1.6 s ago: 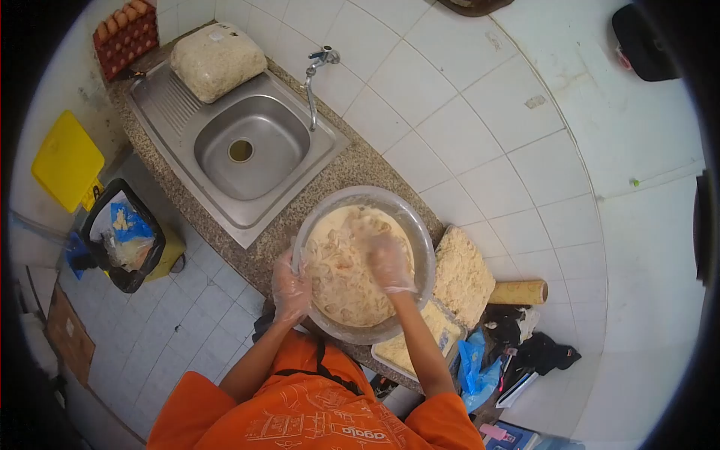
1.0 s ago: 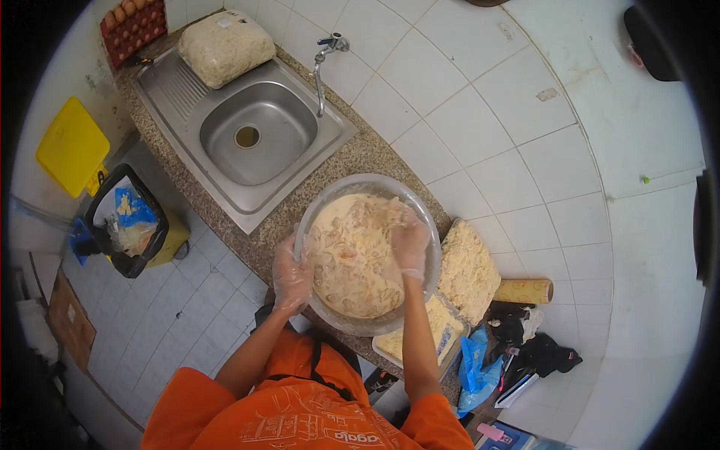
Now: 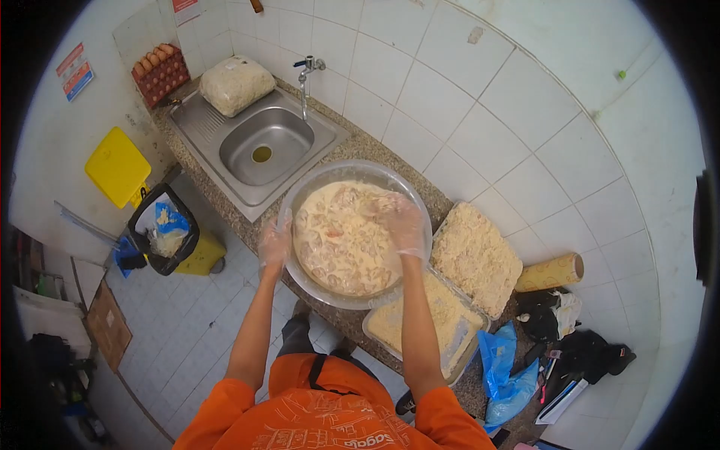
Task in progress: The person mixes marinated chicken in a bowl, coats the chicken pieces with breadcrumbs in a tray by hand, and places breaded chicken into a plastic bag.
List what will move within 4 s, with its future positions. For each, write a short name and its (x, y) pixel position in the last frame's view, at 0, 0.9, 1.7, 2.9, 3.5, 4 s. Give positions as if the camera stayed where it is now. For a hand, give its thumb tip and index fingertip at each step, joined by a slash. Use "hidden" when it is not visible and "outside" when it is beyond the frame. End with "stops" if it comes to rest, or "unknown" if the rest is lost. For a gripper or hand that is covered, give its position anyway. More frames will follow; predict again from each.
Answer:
battered chicken piece: (382, 206) (424, 316) stops
right hand: (387, 210)/(390, 203) (346, 247)/(348, 238) (338, 228)/(344, 230) (375, 219)/(379, 219) (368, 233)/(377, 233) (443, 295)/(449, 299)

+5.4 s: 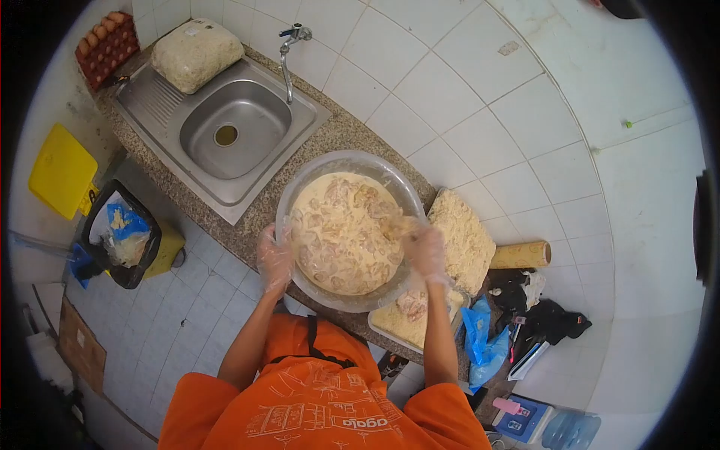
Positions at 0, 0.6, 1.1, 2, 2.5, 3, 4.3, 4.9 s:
battered chicken piece: (394, 227) (362, 227) (363, 237) (420, 282) hidden hidden hidden hidden
right hand: (404, 234)/(405, 233) (353, 225)/(368, 226) (362, 235)/(364, 232) (449, 285)/(453, 282) (379, 248)/(381, 247) (393, 257)/(397, 253) (403, 231)/(406, 233) (377, 249)/(385, 248)

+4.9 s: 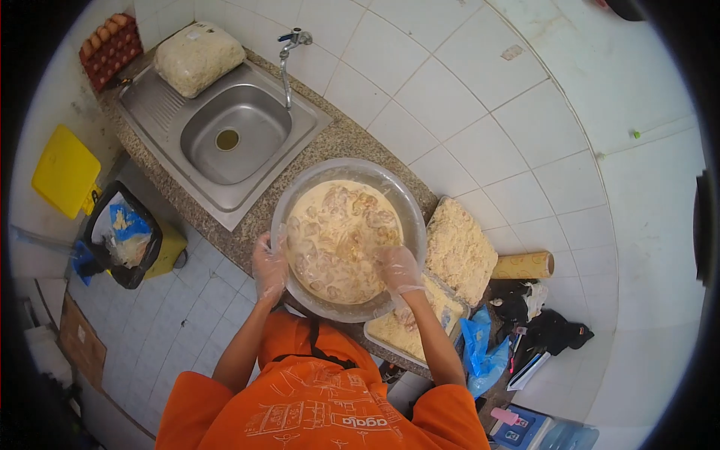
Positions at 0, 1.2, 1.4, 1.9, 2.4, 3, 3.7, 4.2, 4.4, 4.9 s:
battered chicken piece: (380, 254) (389, 251) (433, 266) (437, 301) hidden hidden hidden hidden hidden hidden
battered chicken piece: hidden hidden hidden hidden hidden (392, 249) (418, 252) (423, 307) stops
left hand: (282, 236)/(279, 237) (285, 236)/(278, 238) (282, 236)/(274, 238) (277, 232)/(272, 240) (285, 237)/(280, 239) (282, 236)/(278, 238) (283, 234)/(279, 234) (281, 239)/(269, 236) (326, 285)/(312, 277) (423, 347)/(416, 335)
right hand: (374, 259)/(382, 258) (397, 254)/(397, 245) (450, 275)/(450, 264) (469, 293)/(468, 283) (372, 253)/(377, 255) (395, 249)/(402, 242) (445, 259)/(446, 250) (454, 308)/(457, 297) (416, 345)/(414, 333) (430, 348)/(437, 336)

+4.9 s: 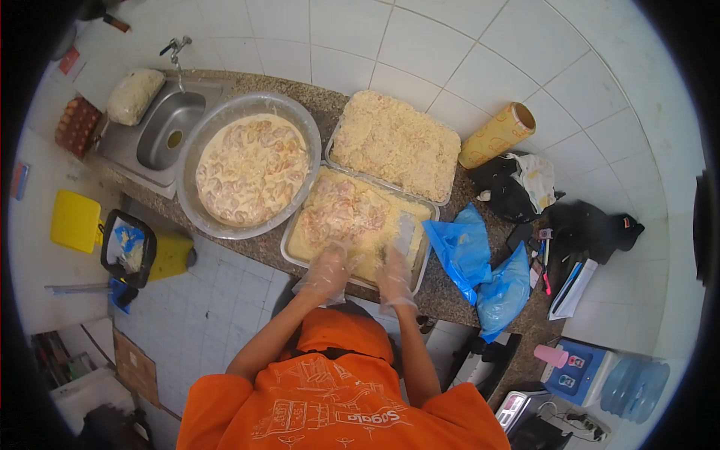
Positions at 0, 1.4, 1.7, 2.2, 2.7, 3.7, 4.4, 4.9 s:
battered chicken piece: (367, 216) (367, 216) (393, 233) (403, 233) (382, 246) (388, 236) (459, 132) (449, 133)
left hand: (356, 261)/(347, 248) (354, 271)/(355, 265) (376, 249)/(381, 240) (399, 248)/(404, 221) (367, 274)/(365, 257) (357, 245)/(360, 238) (353, 233)/(355, 220) (355, 239)/(358, 228)
right hand: (379, 265)/(391, 248) (372, 263)/(391, 251) (398, 243)/(407, 232) (413, 230)/(418, 217) (383, 232)/(392, 222) (394, 248)/(397, 227) (467, 135)/(464, 125) (450, 130)/(458, 118)

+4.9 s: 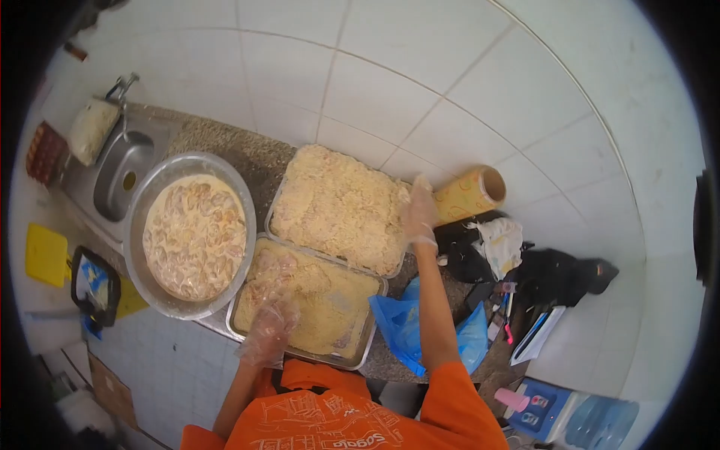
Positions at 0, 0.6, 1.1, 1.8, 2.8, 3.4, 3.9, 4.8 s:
breaded chicken piece: hidden hidden (316, 284) (313, 296) (368, 323) (323, 321) (316, 302) (325, 305)
left hand: (295, 324)/(298, 311) (306, 347)/(313, 325) (298, 324)/(296, 312) (293, 354)/(294, 339) (341, 287)/(347, 277) (304, 292)/(300, 282) (318, 343)/(314, 332) (302, 279)/(300, 265)
right hand: (404, 194)/(416, 179) (338, 317)/(347, 295) (315, 281)/(335, 265) (330, 337)/(338, 317) (361, 327)/(365, 311) (330, 311)/(338, 300) (328, 340)/(336, 325) (328, 308)/(337, 299)

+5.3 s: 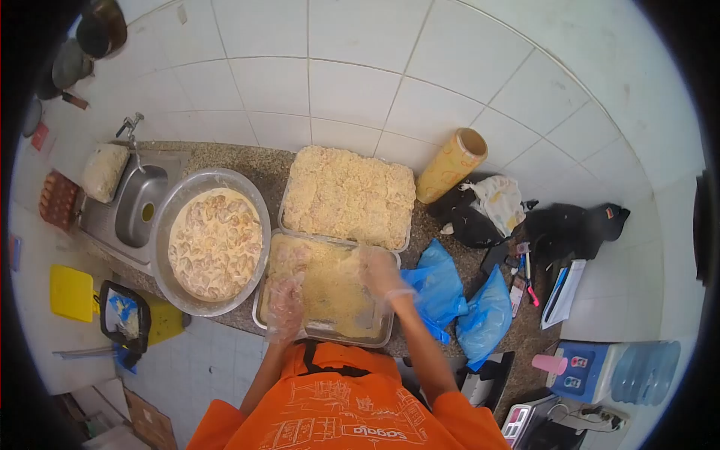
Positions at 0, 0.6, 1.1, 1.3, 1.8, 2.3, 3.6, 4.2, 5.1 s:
breaded chicken piece: (367, 256) (388, 183) (392, 188) hidden hidden hidden hidden hidden hidden
breaded chicken piece: hidden hidden hidden hidden (308, 275) (341, 277) (366, 282) (323, 283) (362, 162)
left hand: (295, 290)/(297, 279) (312, 301)/(314, 288) (335, 309)/(334, 295) (338, 316)/(337, 305) (292, 316)/(288, 298) (315, 322)/(316, 308) (342, 268)/(336, 257) (280, 293)/(280, 283) (309, 206)/(311, 194)
right hand: (363, 266)/(361, 259) (376, 191)/(381, 173) (371, 223)/(380, 204) (356, 307)/(364, 287) (301, 286)/(318, 269) (341, 292)/(345, 273) (361, 278)/(362, 269) (328, 287)/(330, 277) (368, 179)/(365, 165)

